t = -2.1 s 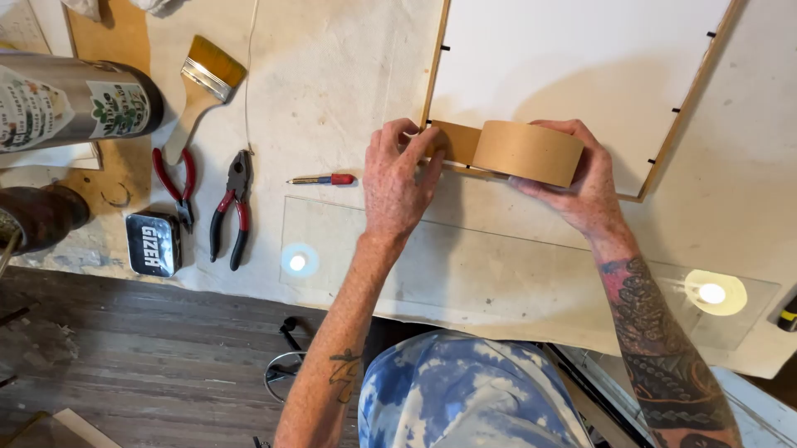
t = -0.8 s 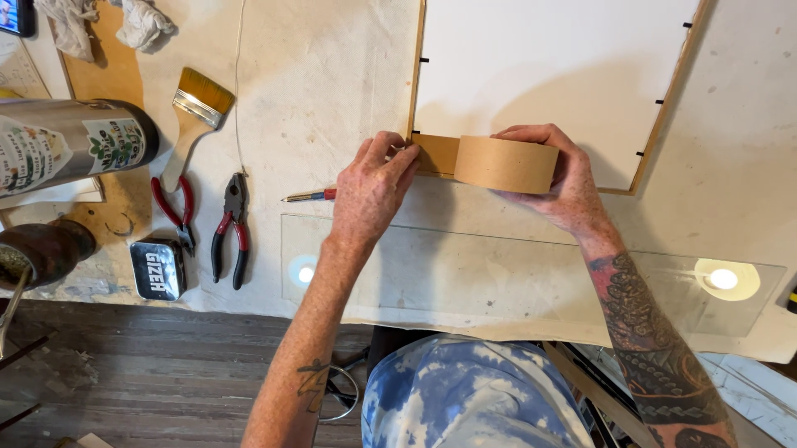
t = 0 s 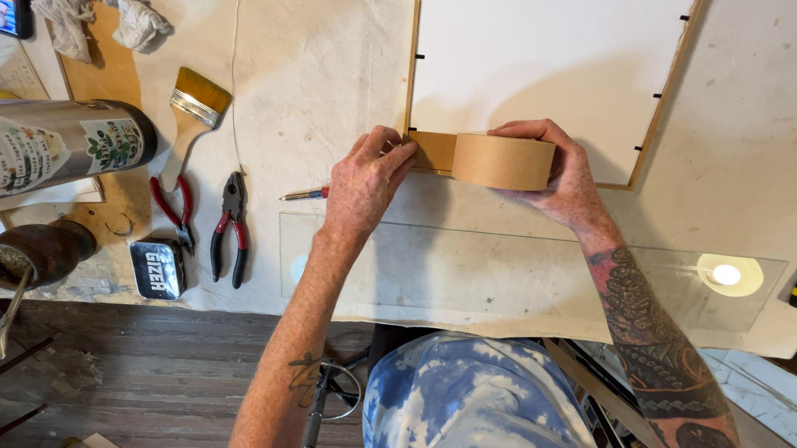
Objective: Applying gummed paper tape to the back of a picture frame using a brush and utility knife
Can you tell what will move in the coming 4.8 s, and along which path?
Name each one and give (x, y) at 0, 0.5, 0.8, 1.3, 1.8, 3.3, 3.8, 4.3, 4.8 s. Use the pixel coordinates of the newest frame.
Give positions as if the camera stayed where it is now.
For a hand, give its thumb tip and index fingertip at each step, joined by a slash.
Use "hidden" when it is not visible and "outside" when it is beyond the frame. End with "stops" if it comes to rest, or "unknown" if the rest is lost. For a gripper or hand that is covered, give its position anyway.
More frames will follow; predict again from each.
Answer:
roll of brown paper tape: (503, 162) (503, 163) (501, 164) (567, 171) (748, 191) (774, 180) stops
strip of brown paper tape: hidden hidden hidden (465, 156) (558, 166) (529, 161) (529, 159) (525, 161) (500, 156)
left hand: (412, 159)/(414, 149) (412, 159)/(414, 149) (411, 157)/(413, 150) (411, 160)/(415, 151) (418, 159)/(420, 151) (411, 160)/(418, 151) (412, 159)/(420, 149) (408, 160)/(414, 152) (563, 191)/(580, 186)
right hand: (488, 187)/(503, 130) (488, 190)/(502, 132) (487, 191)/(500, 133) (554, 202)/(575, 144) (740, 220)/(765, 166) (639, 170)/(636, 167) (639, 170)/(637, 166) (641, 169)/(641, 158) (638, 165)/(635, 153)

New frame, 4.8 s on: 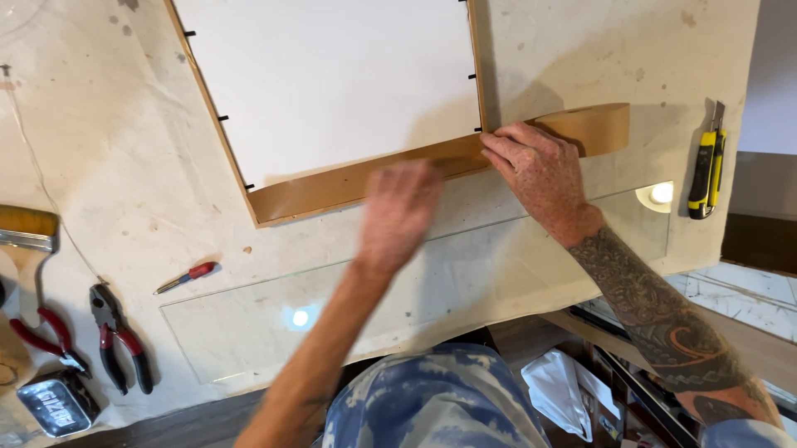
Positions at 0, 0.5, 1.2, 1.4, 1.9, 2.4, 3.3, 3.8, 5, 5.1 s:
roll of brown paper tape: (590, 128) (590, 128) (590, 128) (590, 128) (574, 127) (623, 132) (647, 112) stops
strip of brown paper tape: (355, 182) (364, 177) (362, 177) (363, 177) (364, 175) (390, 176) (582, 270) (645, 258) (618, 211) (617, 209)
left hand: (426, 196)/(438, 186) (446, 182)/(471, 157) (450, 178)/(469, 157) (451, 179)/(470, 157) (443, 176)/(468, 151) (487, 164)/(489, 136) (588, 258)/(578, 239) (674, 196)/(649, 147) (648, 109)/(622, 101) (651, 115)/(631, 108)
right hand: (488, 146)/(480, 137) (489, 146)/(484, 138) (488, 131)/(487, 127) (490, 148)/(492, 145) (546, 128)/(561, 115) (596, 147)/(657, 98) (681, 180)/(671, 161) (681, 198)/(682, 168) (674, 128)/(663, 120) (677, 127)/(665, 121)

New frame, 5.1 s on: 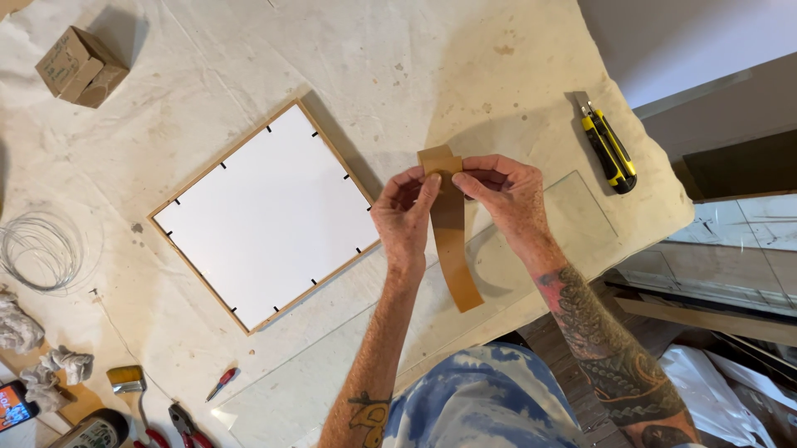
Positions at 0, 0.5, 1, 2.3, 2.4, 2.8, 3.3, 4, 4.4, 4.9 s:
strip of brown paper tape: (451, 246) (446, 258) (447, 249) (463, 258) (464, 262) (469, 273) (460, 263) (461, 253) (452, 253) (448, 256)
yellow and black utility knife: (608, 147) (608, 147) (608, 147) (608, 147) (608, 147) (608, 147) (599, 136) (538, 213) (511, 211) (507, 187)
left hand: (436, 172)/(430, 168) (448, 179)/(446, 179) (445, 190)/(445, 189) (447, 206)/(456, 197) (451, 205)/(455, 200) (420, 209)/(425, 206) (430, 216)/(430, 201) (410, 196)/(416, 184) (411, 198)/(417, 187) (447, 207)/(442, 187)
right hand: (452, 176)/(460, 166) (449, 180)/(454, 172) (487, 185)/(487, 177) (466, 207)/(470, 197) (461, 211)/(466, 201) (475, 209)/(480, 207) (587, 145)/(611, 128) (539, 231)/(522, 197) (520, 222)/(497, 202) (510, 200)/(502, 184)

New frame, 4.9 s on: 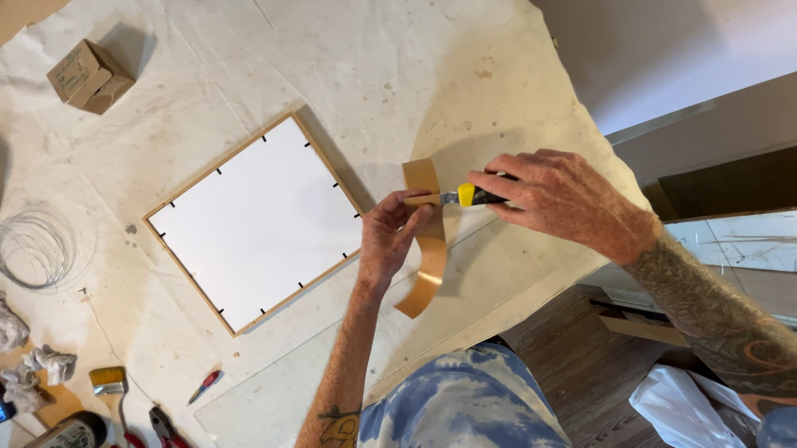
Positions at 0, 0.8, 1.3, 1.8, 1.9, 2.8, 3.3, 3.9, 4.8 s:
strip of brown paper tape: (432, 255) (439, 267) (439, 257) (428, 259) (426, 260) (420, 265) (421, 269) (417, 270) (429, 267)
yellow and black utility knife: (488, 193) (497, 173) (513, 194) (499, 211) (497, 209) (492, 177) (487, 183) (488, 188) (484, 194)
left hand: (432, 209)/(427, 191) (433, 213)/(435, 198) (404, 201)/(401, 218) (404, 194)/(413, 201) (402, 204)/(412, 209) (429, 216)/(435, 215) (433, 222)/(441, 211) (431, 224)/(426, 208) (433, 224)/(442, 213)
right hand: (489, 201)/(481, 185) (523, 178)/(478, 159) (513, 204)/(496, 183) (493, 224)/(481, 207) (490, 220)/(476, 205) (502, 163)/(471, 169) (501, 175)/(465, 175) (503, 195)/(464, 179) (484, 206)/(465, 180)

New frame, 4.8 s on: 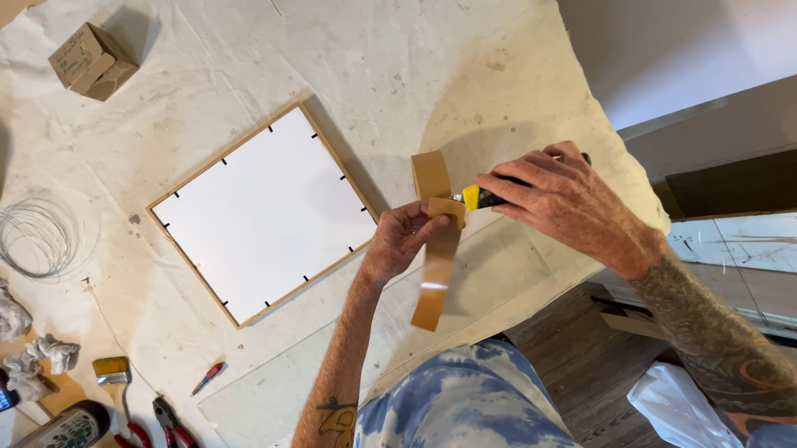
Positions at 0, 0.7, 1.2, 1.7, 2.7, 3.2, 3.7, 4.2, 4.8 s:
roll of brown paper tape: (431, 174) (431, 174) (431, 174) (431, 174) (431, 174) (429, 142) (430, 124) stops
strip of brown paper tape: (438, 264) (439, 258) (429, 262) (437, 262) (439, 229) (432, 263) (411, 318) (427, 367) (413, 337)
yellow and black utility knife: (498, 190) (499, 196) (506, 195) (500, 199) (536, 154) stops
left hand: (444, 220)/(453, 209) (445, 218)/(454, 210) (447, 216)/(449, 221) (451, 217)/(457, 217) (407, 147)/(399, 138) (339, 291)/(342, 288) (331, 387)/(319, 363) outside outside
right hand: (498, 203)/(480, 176) (493, 210)/(480, 179) (508, 213)/(493, 176) (494, 211)/(482, 179) (462, 181)/(436, 142) (439, 140)/(431, 105) (371, 234)/(361, 234) outside/(302, 439) outside

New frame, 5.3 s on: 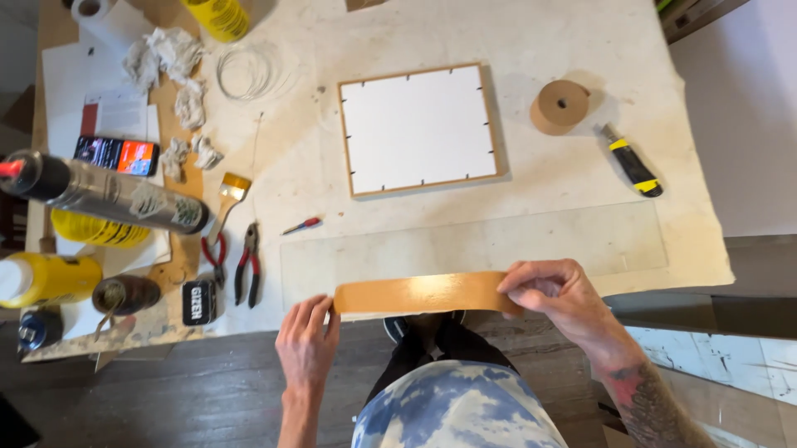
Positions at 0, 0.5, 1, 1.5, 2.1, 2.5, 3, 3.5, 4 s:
strip of brown paper tape: (421, 294) (454, 275) (480, 269) (478, 285) (487, 278) (487, 278) hidden hidden hidden
yellow plastic cup: (97, 228) (97, 228) (97, 228) (97, 228) (97, 228) (97, 228) (97, 228) (46, 209) outside
left hand: (331, 304)/(331, 301) (331, 343)/(335, 353) (473, 272)/(473, 265) (398, 278)/(397, 278) (332, 308)/(330, 311) (239, 293)/(244, 285) (111, 231)/(29, 193) (87, 221)/(10, 190) outside
right hand: (512, 293)/(503, 295) (498, 261)/(492, 250) (507, 299)/(508, 291) (535, 283)/(518, 269) (516, 247)/(508, 231) (362, 216)/(354, 209) (263, 240)/(252, 237) (262, 247)/(256, 246) (225, 281)/(221, 282)

